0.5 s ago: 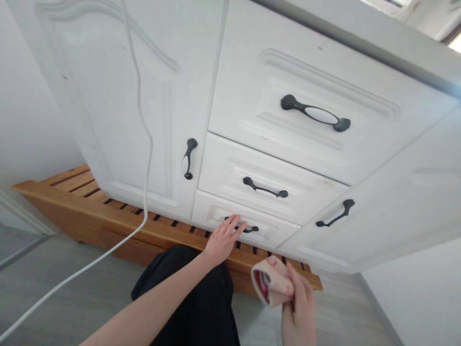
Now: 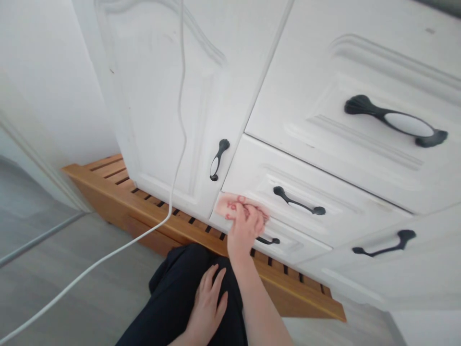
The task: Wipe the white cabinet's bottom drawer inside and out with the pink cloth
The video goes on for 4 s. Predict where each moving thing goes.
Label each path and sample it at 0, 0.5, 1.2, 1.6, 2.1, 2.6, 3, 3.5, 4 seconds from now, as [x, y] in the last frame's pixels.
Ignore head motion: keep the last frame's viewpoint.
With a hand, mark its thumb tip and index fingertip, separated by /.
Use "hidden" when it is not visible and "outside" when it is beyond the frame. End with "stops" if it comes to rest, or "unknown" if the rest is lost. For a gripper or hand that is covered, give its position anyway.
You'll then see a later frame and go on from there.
pink cloth: [234, 207] [217, 206] [304, 254] [269, 257] [214, 208] [239, 229] [254, 241] [280, 254] [208, 221]
right hand: [239, 216]/[237, 204] [208, 214]/[203, 207] [305, 260]/[295, 248] [283, 263]/[270, 249] [215, 219]/[206, 205] [236, 235]/[230, 228] [252, 248]/[248, 246] [286, 261]/[272, 256] [207, 227]/[205, 221]

